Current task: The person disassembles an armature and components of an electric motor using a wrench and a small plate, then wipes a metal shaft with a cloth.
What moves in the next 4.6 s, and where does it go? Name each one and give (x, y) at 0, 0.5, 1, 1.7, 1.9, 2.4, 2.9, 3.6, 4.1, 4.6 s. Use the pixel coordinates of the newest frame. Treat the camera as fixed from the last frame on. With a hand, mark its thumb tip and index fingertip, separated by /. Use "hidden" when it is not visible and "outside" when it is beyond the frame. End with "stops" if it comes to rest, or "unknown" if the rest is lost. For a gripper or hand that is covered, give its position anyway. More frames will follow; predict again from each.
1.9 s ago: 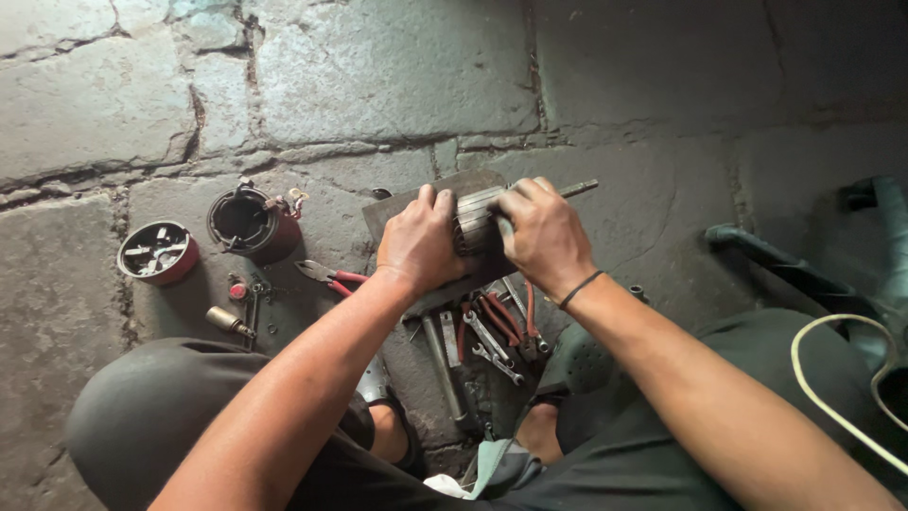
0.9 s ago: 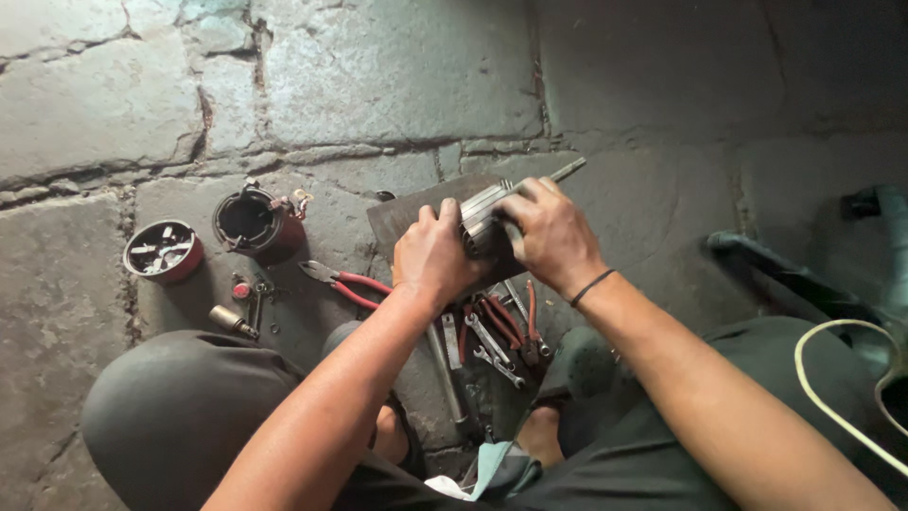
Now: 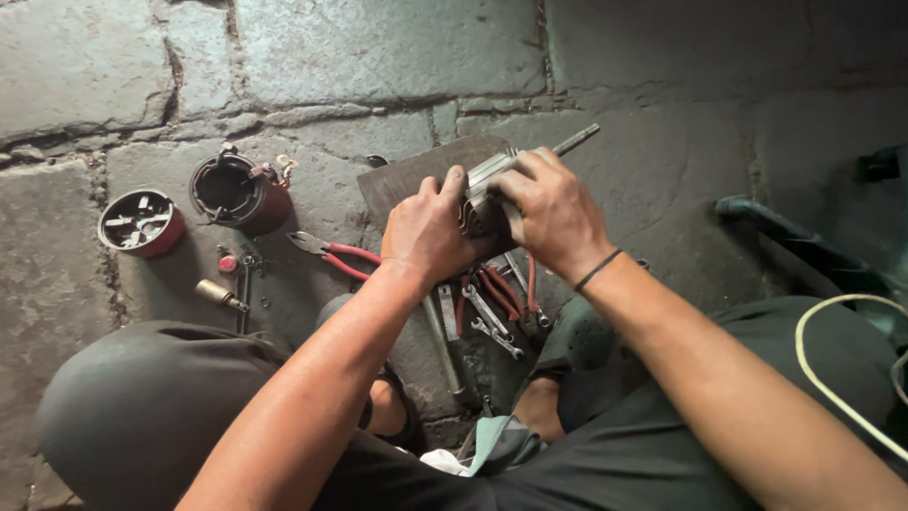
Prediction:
right hand: (506, 202)/(495, 182) (519, 193)/(503, 173) (523, 188)/(511, 169) (530, 190)/(516, 174) (508, 210)/(490, 194) (520, 204)/(499, 190) (537, 182)/(526, 171) (526, 177)/(526, 168) (518, 193)/(508, 181) (502, 212)/(480, 200)

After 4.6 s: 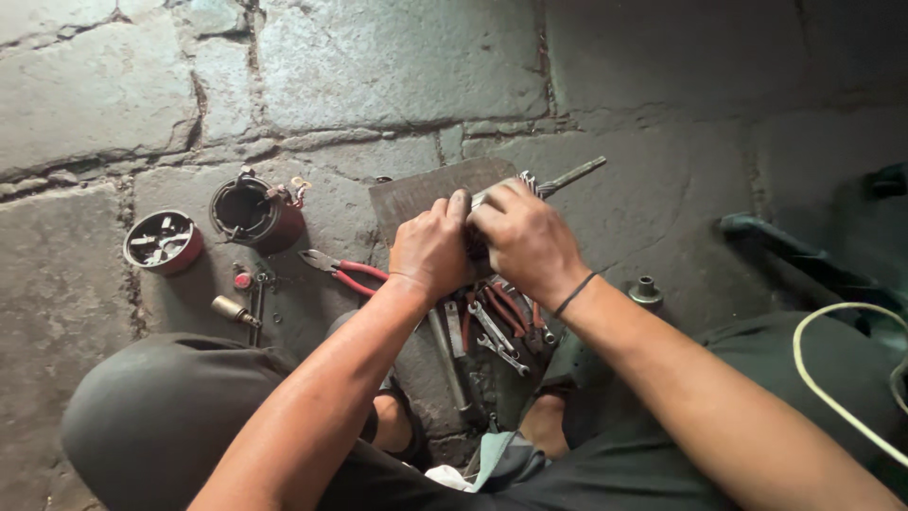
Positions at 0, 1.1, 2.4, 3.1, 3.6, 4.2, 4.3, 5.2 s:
small dark piece of sandpaper: hidden (539, 185) (557, 187) (551, 194) (537, 204) (528, 208) (495, 237) (535, 202)
right hand: (503, 227)/(482, 216) (542, 165)/(534, 163) (529, 200)/(541, 169) (525, 209)/(544, 184) (531, 184)/(531, 183) (509, 189)/(533, 191) (486, 212)/(507, 208) (514, 188)/(535, 192)

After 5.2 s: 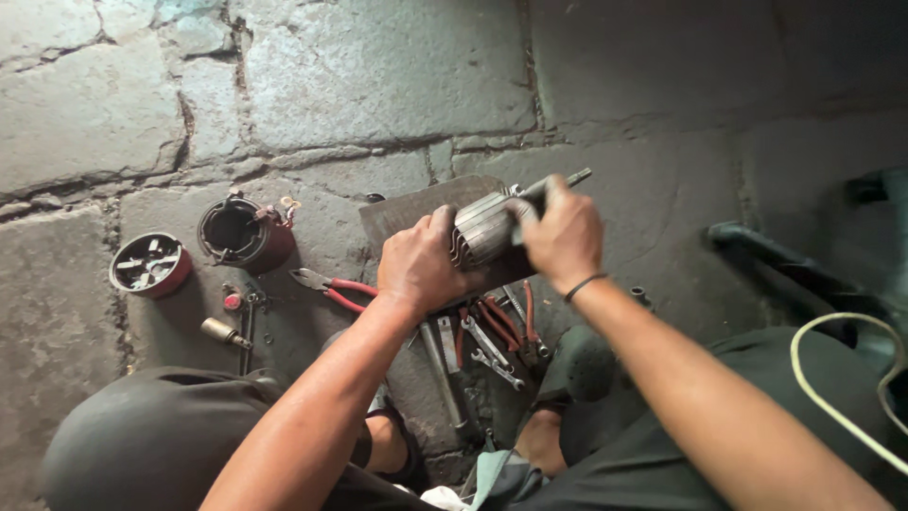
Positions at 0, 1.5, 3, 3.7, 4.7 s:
small dark piece of sandpaper: (525, 214) (495, 240) (520, 218) (515, 220) (525, 216)
right hand: (503, 201)/(525, 204) (478, 229)/(508, 225) (496, 204)/(524, 211) (494, 206)/(524, 210) (505, 203)/(533, 208)

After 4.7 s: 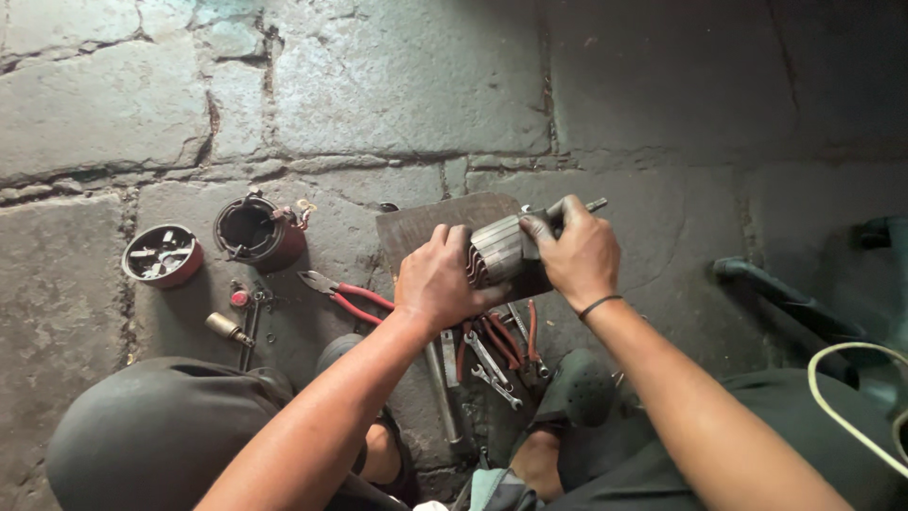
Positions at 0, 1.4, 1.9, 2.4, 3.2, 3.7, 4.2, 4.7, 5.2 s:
motor armature with steel shaft: (498, 247) (496, 246) (501, 242) (498, 237) (504, 237) (514, 252) (499, 262) (489, 273) (490, 286)
small dark piece of sandpaper: (536, 234) (530, 233) (648, 190) (614, 211) hidden hidden hidden hidden hidden
flat brown rectangular plate: (460, 253) (460, 253) (460, 253) (460, 253) (457, 253) (491, 311) (466, 262) (478, 229) (455, 259)
left hand: (503, 290)/(465, 241) (500, 288)/(466, 237) (508, 282)/(460, 241) (517, 274)/(449, 247) (492, 331)/(454, 281) (443, 275)/(448, 184) (470, 282)/(474, 178) (511, 212)/(492, 196) (475, 196)/(430, 148)
right hand: (517, 221)/(544, 227) (508, 230)/(536, 227) (627, 184)/(652, 168) (624, 213)/(605, 203) (487, 272)/(543, 233) (531, 284)/(537, 229) (512, 297)/(518, 249) (497, 304)/(505, 267) (475, 237)/(487, 259)

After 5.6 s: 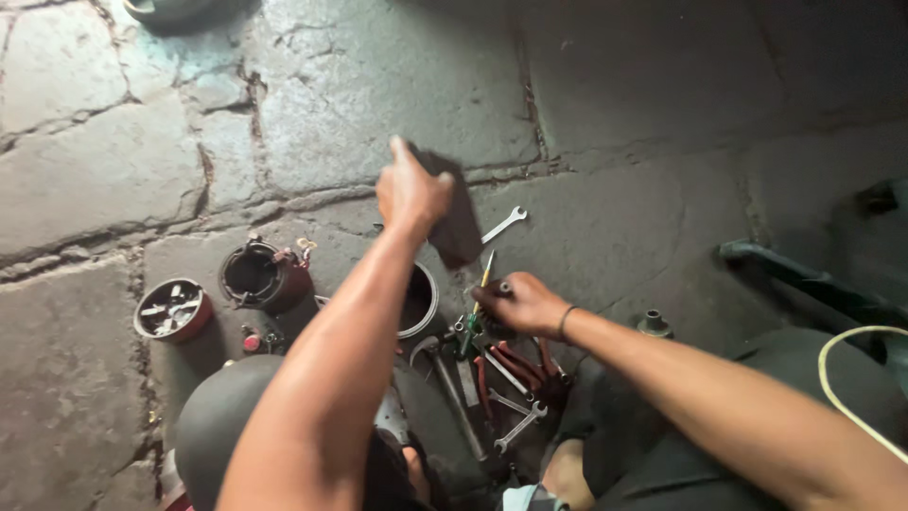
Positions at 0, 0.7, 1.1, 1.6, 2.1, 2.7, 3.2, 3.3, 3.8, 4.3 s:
motor armature with steel shaft: (494, 309) (573, 287) (549, 289) (496, 292) (452, 258) (453, 253) (443, 221) (436, 227) (430, 257) (434, 268)
small dark piece of sandpaper: hidden hidden hidden hidden (480, 216) (535, 221) (547, 219) (558, 217) (559, 247) (525, 241)
flat brown rectangular plate: (451, 210) (408, 278) (428, 268) (430, 266) (469, 276) stops
left hand: (444, 176)/(398, 151) (333, 263)/(341, 269) (354, 265)/(365, 263) (351, 249)/(326, 250) (473, 299)/(458, 228) (453, 297)/(437, 230) (470, 214)/(431, 187) (463, 220)/(431, 192) (461, 279)/(421, 251) (440, 297)/(428, 273)
right hand: (475, 291)/(495, 309) (576, 241)/(575, 271) (541, 246)/(551, 281) (509, 249)/(523, 285) (446, 223)/(453, 236) (536, 214)/(526, 177) (545, 205)/(545, 185) (555, 206)/(556, 185) (550, 233)/(550, 220) (514, 226)/(518, 222)

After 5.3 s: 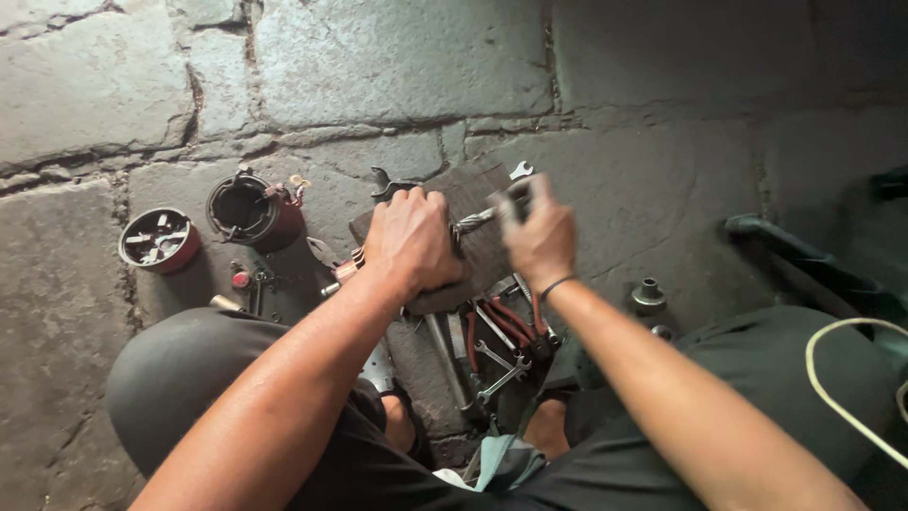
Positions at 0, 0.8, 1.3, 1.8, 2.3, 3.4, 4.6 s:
small dark piece of sandpaper: (516, 206) (507, 208) (537, 186) (498, 211) (533, 185) (542, 185) (609, 132)
right hand: (502, 192)/(524, 191) (490, 200)/(511, 198) (516, 175)/(536, 179) (482, 198)/(501, 189) (511, 176)/(531, 175) (518, 176)/(535, 177) (605, 134)/(614, 113)

